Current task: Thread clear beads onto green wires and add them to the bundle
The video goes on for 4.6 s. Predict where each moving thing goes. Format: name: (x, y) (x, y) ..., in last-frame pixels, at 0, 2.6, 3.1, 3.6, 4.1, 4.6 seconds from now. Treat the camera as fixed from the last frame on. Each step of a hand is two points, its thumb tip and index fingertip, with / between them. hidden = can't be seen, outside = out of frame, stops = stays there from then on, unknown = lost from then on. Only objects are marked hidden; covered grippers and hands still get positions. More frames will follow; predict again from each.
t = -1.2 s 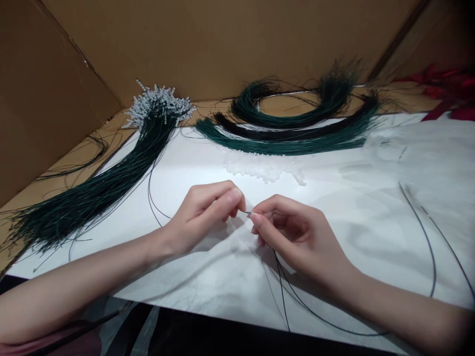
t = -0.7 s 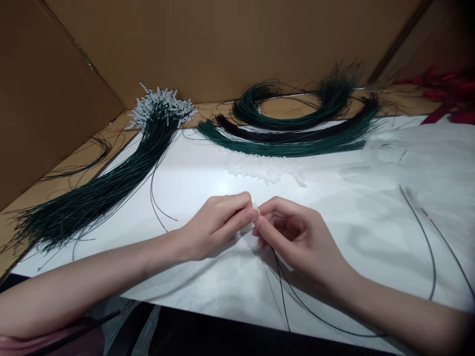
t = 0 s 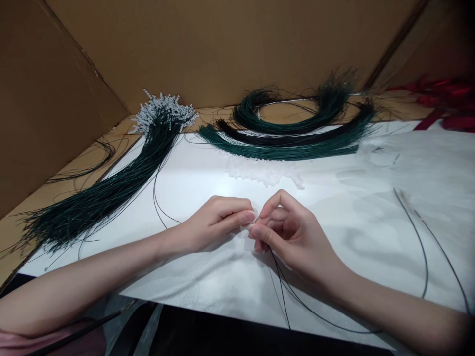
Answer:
thin green wires: (279, 272) (165, 155) hidden hidden hidden hidden
left hand: (258, 214)/(241, 233) (132, 151)/(136, 155) (265, 140)/(264, 140) (278, 135)/(275, 141) (279, 127)/(275, 133) (279, 126)/(279, 130)
right hand: (247, 229)/(265, 221) (173, 117)/(177, 110) (283, 143)/(286, 137) (296, 142)/(298, 136) (288, 138)/(289, 132) (286, 127)/(287, 124)

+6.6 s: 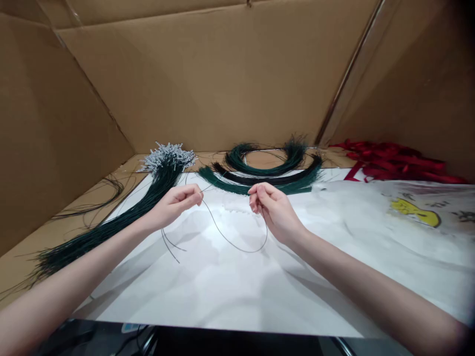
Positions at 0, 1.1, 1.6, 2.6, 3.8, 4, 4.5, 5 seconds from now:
thin green wires: (243, 250) (193, 285) (227, 268) (232, 276) (241, 270) (242, 268) (256, 274) (257, 272)
left hand: (203, 194)/(196, 206) (182, 212)/(179, 227) (210, 231)/(207, 254) (239, 263)/(228, 272) (255, 228)/(251, 231) (253, 226)/(250, 230) (233, 208)/(232, 209) (235, 206)/(233, 208)
right hand: (255, 182)/(251, 194) (234, 336)/(250, 355) (231, 305)/(243, 323) (234, 233)/(231, 242) (247, 234)/(245, 248) (251, 230)/(250, 246) (250, 227)/(253, 248) (252, 234)/(254, 242)

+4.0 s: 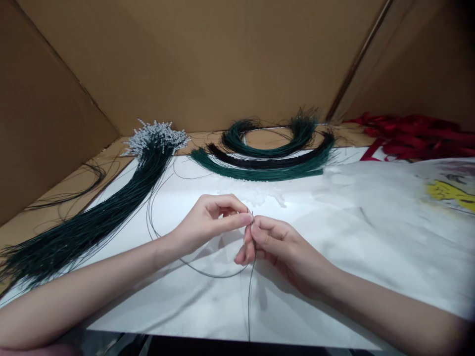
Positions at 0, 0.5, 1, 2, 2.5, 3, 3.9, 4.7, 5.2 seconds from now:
thin green wires: (237, 273) (255, 278) (257, 274) stops
small clear bead: hidden hidden hidden (241, 222) (240, 231) (240, 231) (242, 233) stops
left hand: (252, 218)/(249, 222) (229, 195)/(228, 196) (232, 193)/(229, 195) (241, 220)/(238, 205) (241, 231)/(239, 214) (241, 229)/(239, 214) (244, 235)/(241, 219) (245, 235)/(241, 222) (244, 233)/(242, 224)
right hand: (250, 223)/(248, 243) (249, 218)/(252, 244) (251, 227)/(254, 237) (247, 223)/(249, 233) (243, 232)/(247, 241) (245, 231)/(247, 241) (247, 235)/(248, 245) stops

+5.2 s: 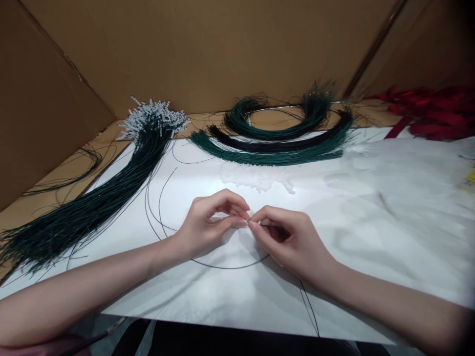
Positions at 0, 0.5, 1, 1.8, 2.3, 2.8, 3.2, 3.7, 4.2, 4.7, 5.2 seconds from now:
left hand: (249, 221)/(246, 211) (248, 221)/(253, 209) (247, 222)/(250, 213) (244, 211)/(240, 202) (231, 182)/(236, 182) (234, 181)/(235, 187) (244, 206)/(243, 215) (248, 209)/(245, 216) stops
right hand: (252, 225)/(253, 235) (256, 221)/(261, 231) (252, 223)/(250, 223) (254, 219)/(261, 231) (253, 219)/(255, 232) stops

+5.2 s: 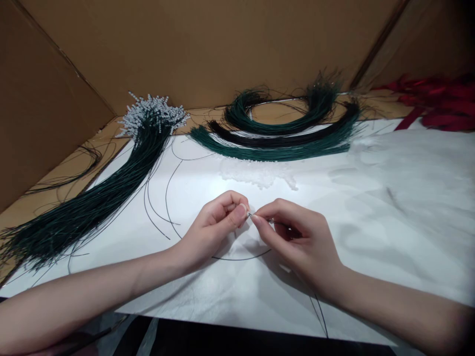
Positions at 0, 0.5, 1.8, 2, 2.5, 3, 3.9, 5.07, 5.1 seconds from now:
left hand: (251, 205)/(247, 214) (249, 204)/(247, 215) (248, 205)/(249, 216) (250, 208)/(251, 213) (249, 207)/(255, 215) (249, 215)/(248, 221) (238, 179)/(237, 179) (247, 203)/(248, 203) (247, 203)/(248, 204)
right hand: (256, 220)/(258, 229) (255, 220)/(257, 230) (257, 219)/(257, 227) (256, 216)/(256, 225) (255, 216)/(261, 218) (256, 219)/(254, 217) (254, 217)/(253, 228) (256, 211)/(257, 219) (256, 211)/(257, 219)

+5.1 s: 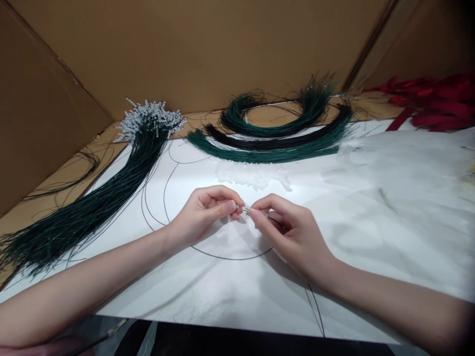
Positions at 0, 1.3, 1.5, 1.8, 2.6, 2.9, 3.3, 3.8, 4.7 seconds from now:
left hand: (240, 205)/(242, 206) (245, 215)/(237, 205) (247, 217)/(240, 206) (245, 218)/(240, 206) (246, 217)/(245, 209) (244, 216)/(244, 209) (244, 218)/(241, 211) (233, 182)/(236, 179) (248, 209)/(245, 204)
right hand: (250, 212)/(251, 221) (251, 218)/(253, 227) (253, 219)/(253, 230) (251, 218)/(251, 229) (252, 217)/(256, 227) (250, 220)/(256, 225) (254, 223)/(252, 227) (252, 218)/(252, 227) (255, 211)/(256, 220)

